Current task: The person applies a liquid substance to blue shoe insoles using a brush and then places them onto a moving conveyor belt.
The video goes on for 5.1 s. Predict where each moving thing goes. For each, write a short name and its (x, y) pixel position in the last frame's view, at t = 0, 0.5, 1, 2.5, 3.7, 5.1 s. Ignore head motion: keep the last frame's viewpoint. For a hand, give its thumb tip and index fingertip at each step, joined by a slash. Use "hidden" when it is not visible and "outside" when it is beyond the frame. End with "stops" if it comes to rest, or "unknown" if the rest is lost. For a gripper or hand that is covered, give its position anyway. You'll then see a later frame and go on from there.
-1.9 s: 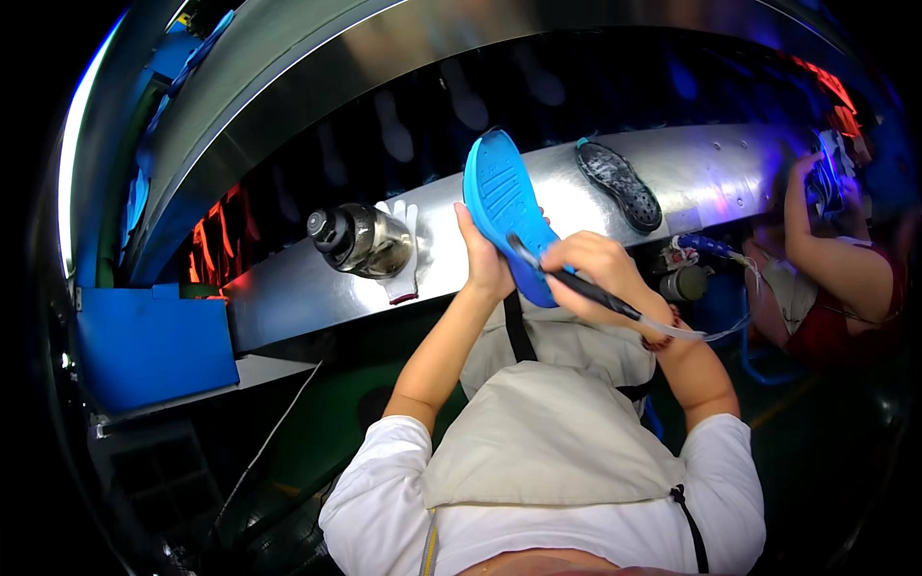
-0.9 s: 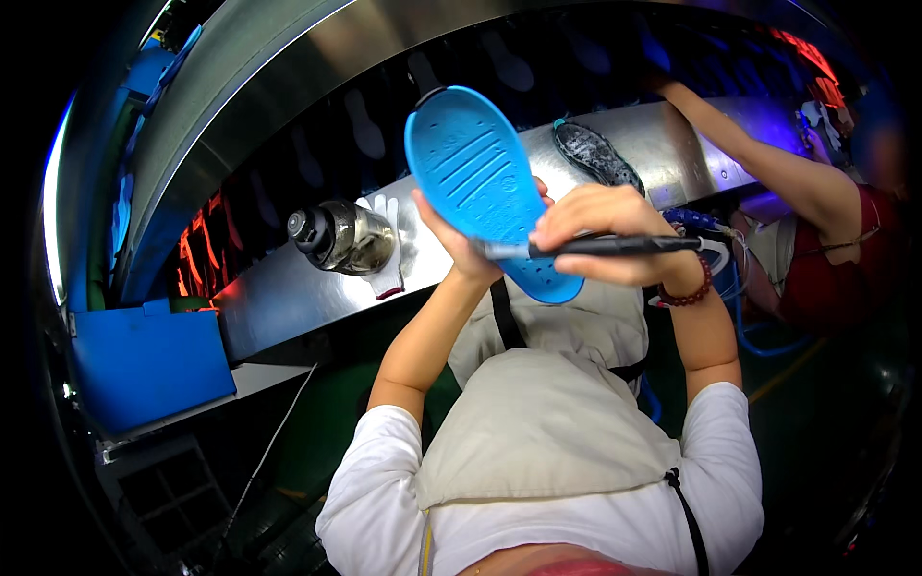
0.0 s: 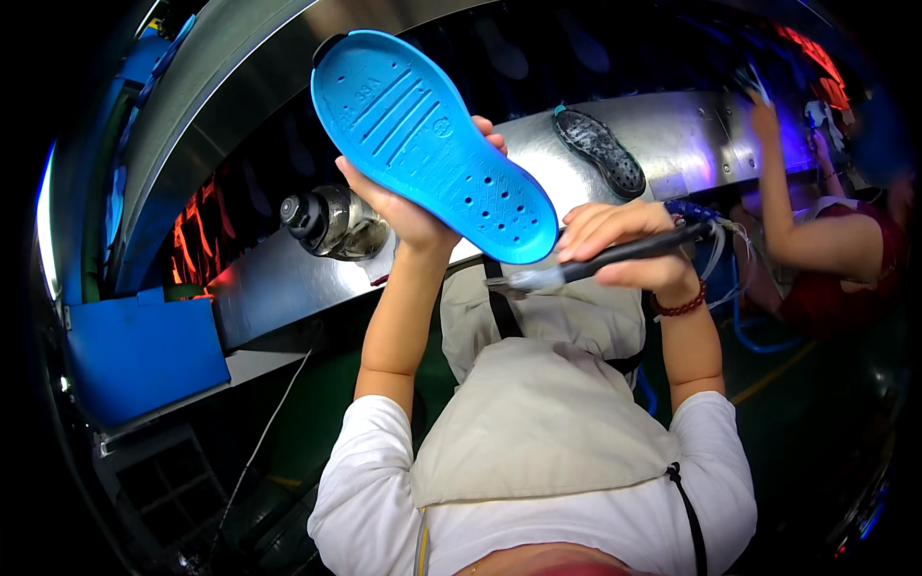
black-handled glue brush with tube: (598, 259) (589, 264) (607, 269) (566, 251) (565, 240) (622, 239)
blue shoe insole: (429, 151) (536, 126) (566, 213) (482, 202) (485, 119) (522, 220)
left hand: (333, 168)/(444, 99) (448, 176)/(514, 149) (516, 198)/(544, 207) (389, 171)/(477, 135) (407, 159)/(463, 127) (475, 203)/(499, 212)
right hand: (601, 281)/(580, 256) (581, 281)/(563, 257) (597, 289)/(574, 274) (542, 268)/(529, 245) (554, 250)/(541, 225) (611, 255)/(595, 238)

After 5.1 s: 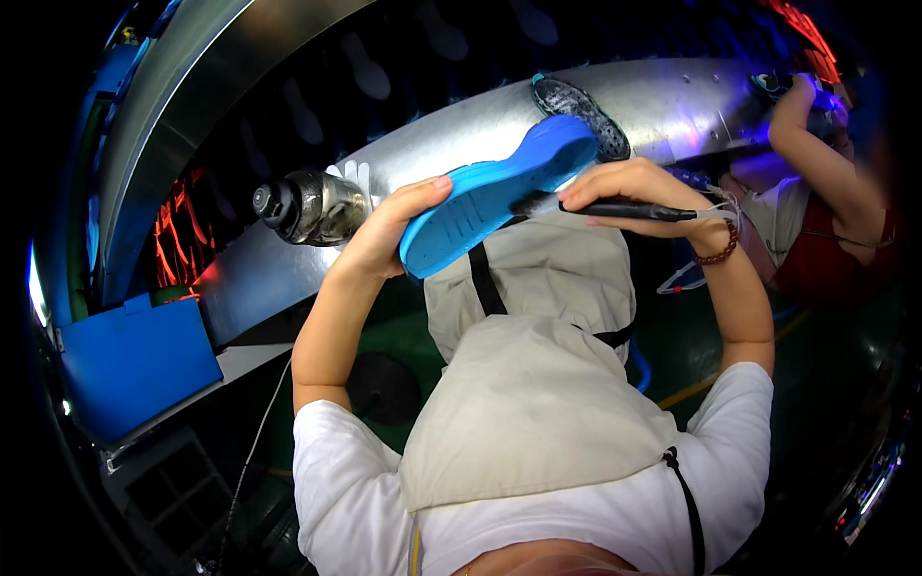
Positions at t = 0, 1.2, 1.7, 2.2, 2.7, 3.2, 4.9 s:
black-handled glue brush with tube: (605, 209) (565, 99) (516, 201) (665, 142) (621, 147) (620, 163) (600, 152)
blue shoe insole: (497, 194) (479, 149) (463, 146) (445, 157) (92, 196) stops
blue shoe insole: hidden hidden hidden outside outside outside (435, 185)
left hand: (447, 180)/(474, 187) (445, 153)/(473, 148) (422, 161)/(463, 148) (382, 181)/(435, 155) (109, 238)/(109, 187) (186, 2)/outside (381, 210)/(437, 181)
right hand: (594, 225)/(576, 209) (533, 87)/(533, 98) (493, 195)/(495, 170) (704, 150)/(672, 134) (659, 146)/(631, 137) (657, 165)/(629, 156) (603, 160)/(600, 143)

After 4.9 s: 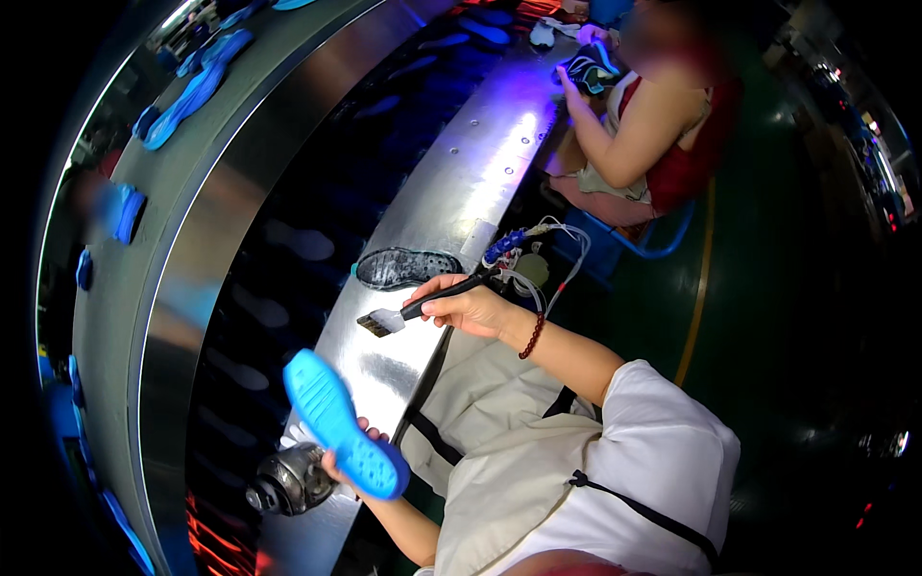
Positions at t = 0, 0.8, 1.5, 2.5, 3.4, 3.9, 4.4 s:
black-handled glue brush with tube: (422, 305) (365, 321) (380, 371) (410, 404) (423, 421) (428, 413) (401, 386)
blue shoe insole: (343, 425) (369, 394) (357, 408) (279, 436) (319, 368) (381, 399) (350, 396)
left hand: (328, 462)/(347, 414) (318, 408)/(365, 354) (305, 423)/(347, 368) (255, 471)/(260, 392) (302, 438)/(321, 386) (334, 419)/(372, 393) (302, 425)/(336, 394)
right hand: (429, 309)/(418, 298) (362, 322)/(349, 316) (380, 392)/(362, 387) (415, 415)/(390, 413) (428, 432)/(399, 431) (435, 427)/(415, 436) (416, 409)/(392, 417)

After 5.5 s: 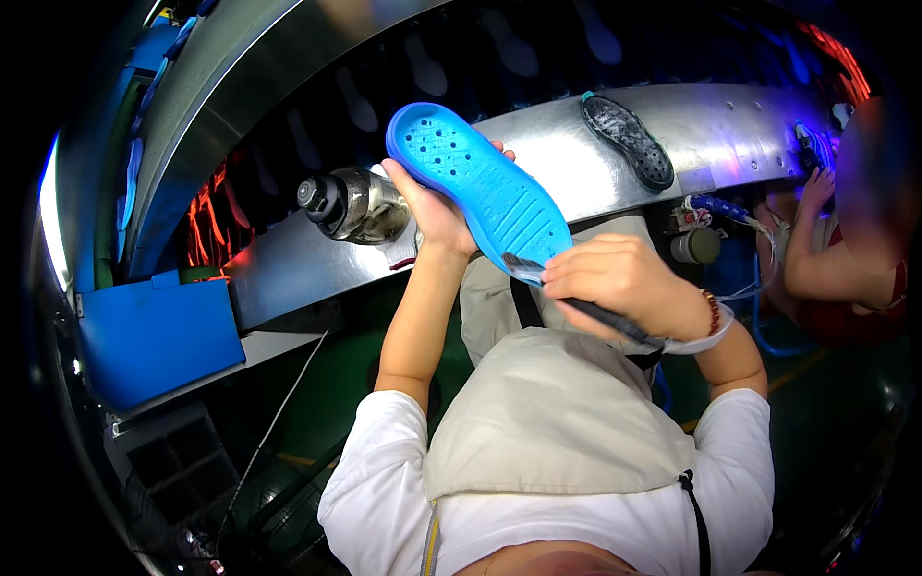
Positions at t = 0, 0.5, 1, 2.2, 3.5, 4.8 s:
black-handled glue brush with tube: (581, 302) (598, 242) (579, 227) (611, 290) (638, 178) (651, 167)
blue shoe insole: (483, 192) (459, 178) (478, 125) (571, 216) (276, 145) (98, 188)
left hand: (385, 164)/(480, 125) (344, 165)/(445, 106) (407, 162)/(478, 105) (525, 179)/(550, 192) (247, 206)/(302, 134) (305, 68)/(300, 40)
right hand: (570, 290)/(559, 278) (588, 254)/(576, 234) (583, 242)/(568, 214) (604, 284)/(585, 279) (656, 186)/(640, 172) (658, 177)/(654, 152)

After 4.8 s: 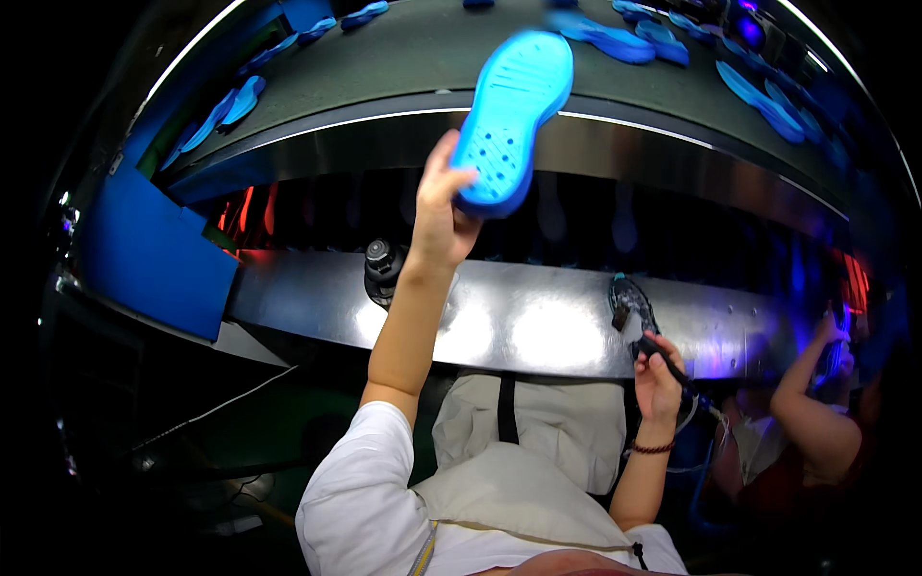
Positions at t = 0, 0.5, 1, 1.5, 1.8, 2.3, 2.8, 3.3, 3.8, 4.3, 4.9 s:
black-handled glue brush with tube: (651, 348) (609, 335) (562, 394) (612, 372) (614, 371) (609, 399) (606, 406) (598, 419) (623, 374) (601, 366) (609, 387)
blue shoe insole: (511, 122) (546, 345) (524, 316) (547, 345) (531, 312) (509, 286) (600, 307) (574, 370) (558, 338) (546, 348) (526, 317)
left hand: (464, 166)/(461, 133) (485, 300)/(568, 322) (476, 285)/(537, 290) (481, 289)/(555, 295) (459, 276)/(555, 281) (427, 252)/(527, 238) (526, 308)/(564, 302) (532, 341)/(553, 346) (489, 296)/(519, 312) (499, 280)/(567, 304) (458, 260)/(537, 259)
right hand: (654, 357)/(657, 337) (619, 339)/(613, 322) (552, 388)/(551, 378) (584, 387)/(580, 366) (585, 390)/(584, 374) (588, 405)/(585, 387) (591, 415)/(585, 396) (584, 431)/(574, 416) (608, 393)/(606, 375) (583, 367)/(583, 354) (583, 406)/(582, 390)

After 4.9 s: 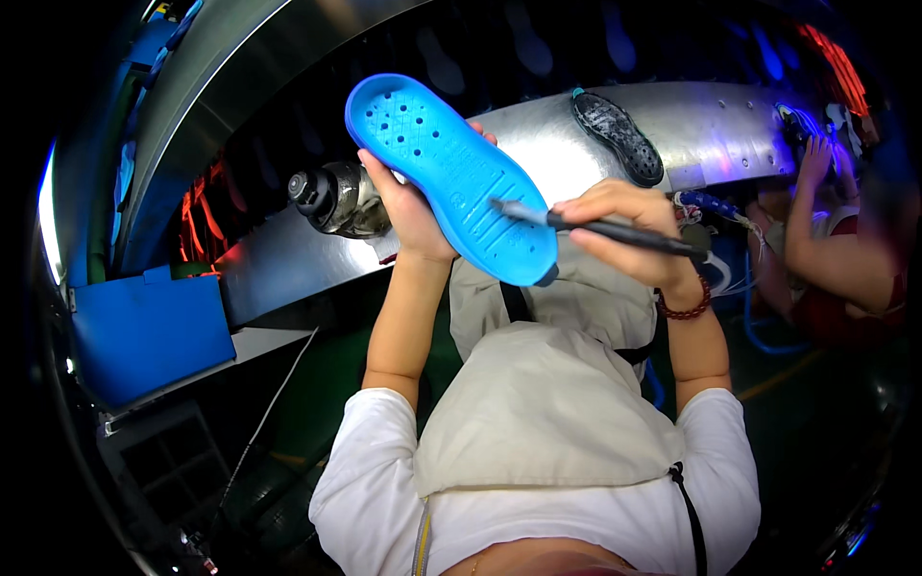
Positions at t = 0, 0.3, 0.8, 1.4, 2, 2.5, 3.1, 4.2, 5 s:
black-handled glue brush with tube: (594, 228) (578, 218) (565, 264) (600, 265) (631, 256) (633, 220) (559, 157) (570, 206) (623, 160)
blue shoe insole: (452, 180) (448, 142) (473, 104) (538, 137) (544, 221) (517, 197) (531, 164) (479, 175) (112, 155)
left hand: (356, 156)/(448, 108) (356, 136)/(443, 92) (399, 141)/(462, 101) (448, 130)/(511, 128) (497, 188)/(515, 203) (467, 177)/(496, 182) (510, 177)/(526, 166) (433, 188)/(473, 172) outside
right hand: (570, 262)/(559, 242) (575, 226)/(564, 207) (552, 273)/(537, 256) (569, 281)/(558, 264) (613, 278)/(594, 266) (617, 235)/(601, 218) (534, 143)/(539, 169) (584, 181)/(555, 190) (664, 162)/(636, 150)

